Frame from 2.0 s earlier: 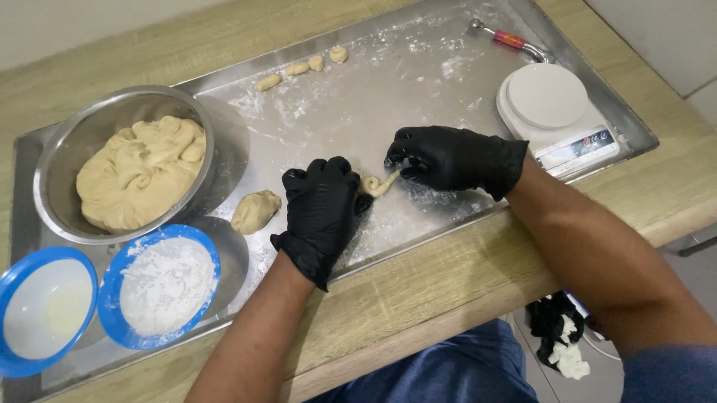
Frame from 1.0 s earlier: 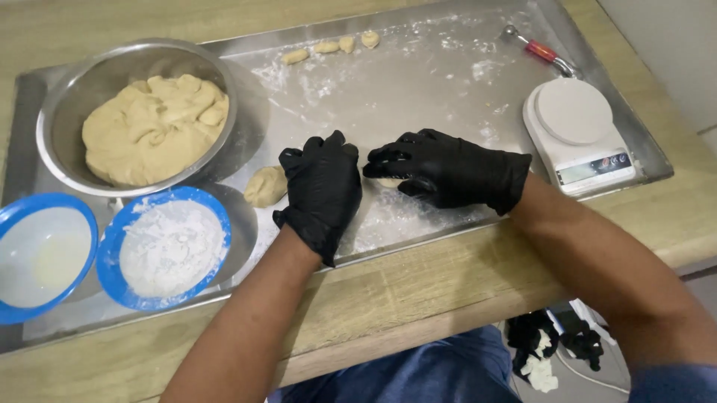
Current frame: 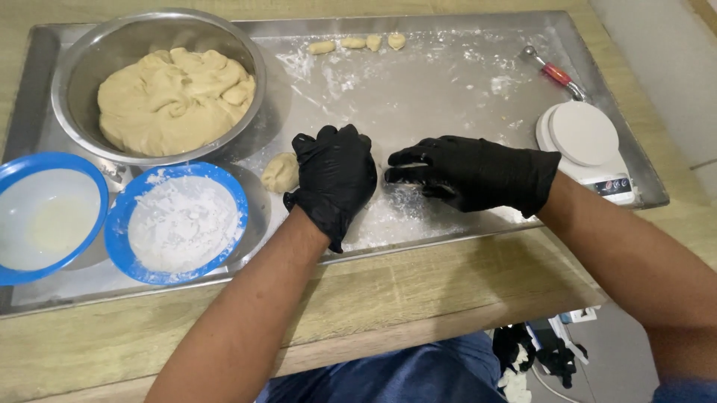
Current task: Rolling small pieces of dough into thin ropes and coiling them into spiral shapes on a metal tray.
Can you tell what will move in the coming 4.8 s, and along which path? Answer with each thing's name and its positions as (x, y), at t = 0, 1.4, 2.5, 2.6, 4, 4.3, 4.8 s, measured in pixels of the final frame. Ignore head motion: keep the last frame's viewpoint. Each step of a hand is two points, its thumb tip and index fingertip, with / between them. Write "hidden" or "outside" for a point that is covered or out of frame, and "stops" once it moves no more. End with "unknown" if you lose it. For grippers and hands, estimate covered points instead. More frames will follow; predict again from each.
left hand: (358, 161)/(357, 149) (355, 162)/(354, 153) (352, 162)/(351, 156) (352, 161)/(351, 155) (351, 162)/(350, 159) stops
right hand: (415, 192)/(399, 181) (414, 189)/(412, 180) (422, 188)/(402, 171) (426, 184)/(405, 178) (419, 188)/(406, 178) (416, 187)/(408, 172) (448, 177)/(410, 146)

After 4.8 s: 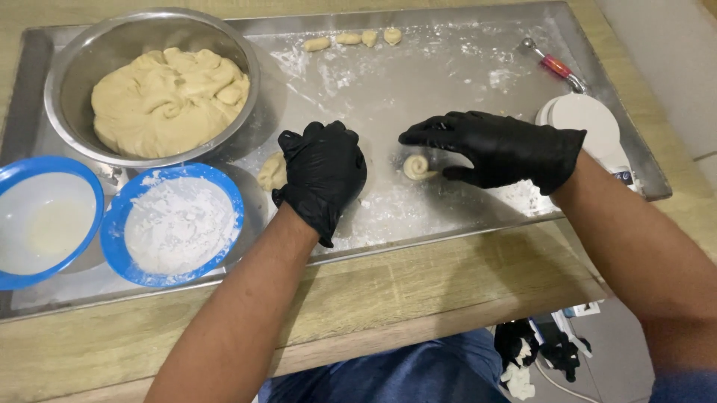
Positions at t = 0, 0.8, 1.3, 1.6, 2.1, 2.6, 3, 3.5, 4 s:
coiled dough spiral: (417, 168) (416, 172) (417, 172) (416, 170) (419, 170) (427, 162) (445, 63) (414, 25) (425, 25)
right hand: (445, 174)/(406, 143) (429, 181)/(416, 168) (430, 175)/(416, 161) (430, 170)/(412, 157) (413, 193)/(399, 157) (412, 170)/(411, 159) (436, 77)/(426, 53) (420, 38)/(406, 18) (439, 35)/(434, 3)

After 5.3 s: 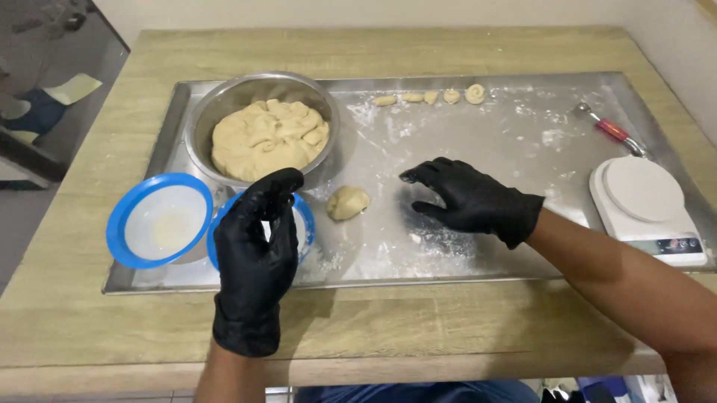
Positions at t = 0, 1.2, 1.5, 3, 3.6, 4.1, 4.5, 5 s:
palm-sized dough lump: (347, 203) (365, 179) (410, 186) (404, 225) (415, 225) (417, 227) (412, 221) (408, 217)
left hand: (287, 197)/(289, 176) (335, 181)/(323, 142) (419, 181)/(418, 169) (406, 231)/(409, 188) (423, 228)/(430, 199) (446, 254)/(442, 203) (398, 233)/(399, 216) (399, 229)/(397, 212)
right hand: (413, 209)/(410, 186) (375, 175)/(363, 151) (420, 218)/(403, 165) (413, 234)/(407, 216) (425, 226)/(423, 222) (425, 226)/(424, 222) (408, 238)/(424, 218) (416, 227)/(419, 218)

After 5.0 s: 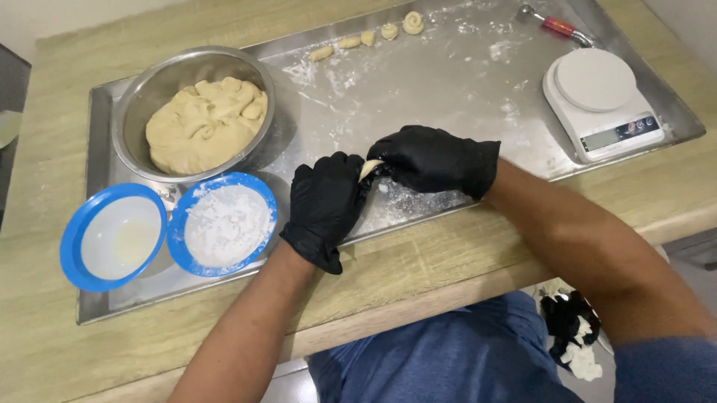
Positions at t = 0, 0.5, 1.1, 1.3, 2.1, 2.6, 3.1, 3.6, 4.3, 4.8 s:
palm-sized dough lump: (367, 169) (367, 171) (374, 173) (377, 173) (369, 170) (370, 169) (361, 169) (346, 168) (346, 179) (342, 182)
small dough piece: hidden hidden hidden hidden hidden (392, 186) (396, 172) (396, 143) (404, 165) (399, 163)
left hand: (363, 183)/(356, 167) (358, 184)/(351, 167) (374, 193)/(363, 169) (370, 192)/(365, 173) (373, 184)/(363, 163) (375, 184)/(359, 168) (363, 184)/(354, 167) (355, 169)/(349, 160) (358, 178)/(352, 157) (355, 195)/(335, 152)
right hand: (376, 177)/(378, 167) (388, 166)/(380, 164) (377, 179)/(377, 179) (387, 184)/(390, 184) (366, 191)/(369, 160) (377, 174)/(375, 174) (391, 148)/(374, 140) (401, 139)/(386, 122) (412, 155)/(406, 165) (406, 129)/(404, 135)

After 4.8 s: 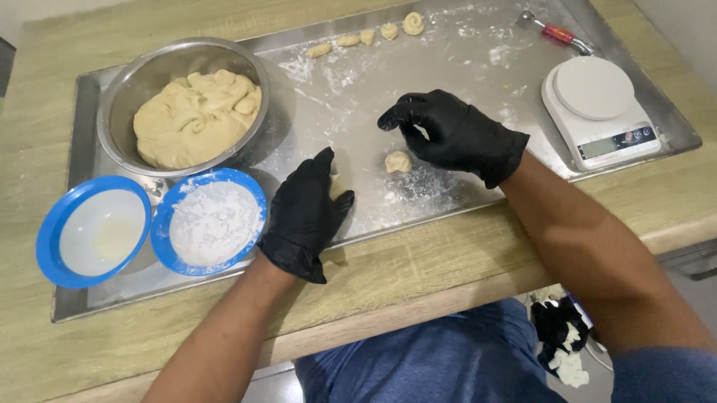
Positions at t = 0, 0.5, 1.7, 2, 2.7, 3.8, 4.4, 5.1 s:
palm-sized dough lump: (336, 184) (347, 182) (347, 150) (347, 148) (344, 164) (339, 173) (345, 177) (337, 184)
left hand: (348, 197)/(329, 152) (363, 199)/(339, 145) (343, 158)/(337, 138) (336, 154)/(332, 136) (344, 167)/(341, 148) (343, 185)/(335, 150) (355, 185)/(348, 157) (210, 235)/(216, 210)
right hand: (403, 132)/(401, 137) (359, 192)/(350, 172) (385, 141)/(377, 126) (395, 134)/(387, 120) (401, 149)/(397, 151) (403, 165)/(403, 162) (415, 177)/(404, 159) (420, 150)/(399, 143)

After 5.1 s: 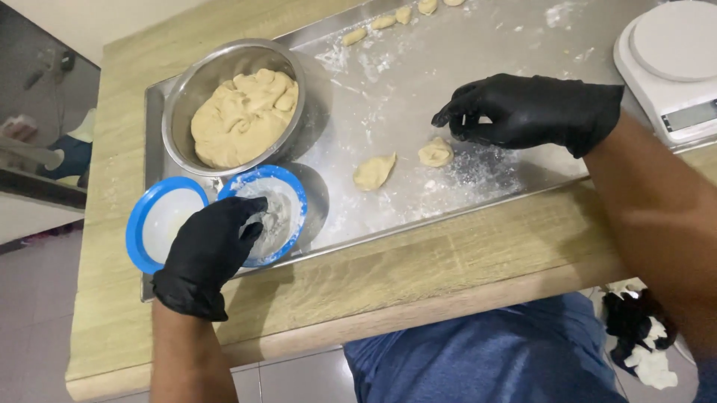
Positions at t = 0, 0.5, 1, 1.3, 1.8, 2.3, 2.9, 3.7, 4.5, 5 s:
left hand: (258, 226)/(262, 203) (257, 219)/(264, 214) (262, 172)/(263, 172) (373, 87)/(371, 91) (427, 130)/(420, 140) (423, 139)/(416, 146) (415, 129)/(412, 141) (246, 217)/(236, 180) (437, 175)/(430, 149) (429, 154)/(424, 144)
right hand: (458, 134)/(435, 127) (460, 134)/(434, 126) (468, 125)/(446, 111) (486, 104)/(463, 91) (498, 92)/(480, 77) (495, 96)/(477, 82) (491, 100)/(475, 85) (452, 140)/(449, 148) (457, 136)/(455, 126) (436, 153)/(440, 142)

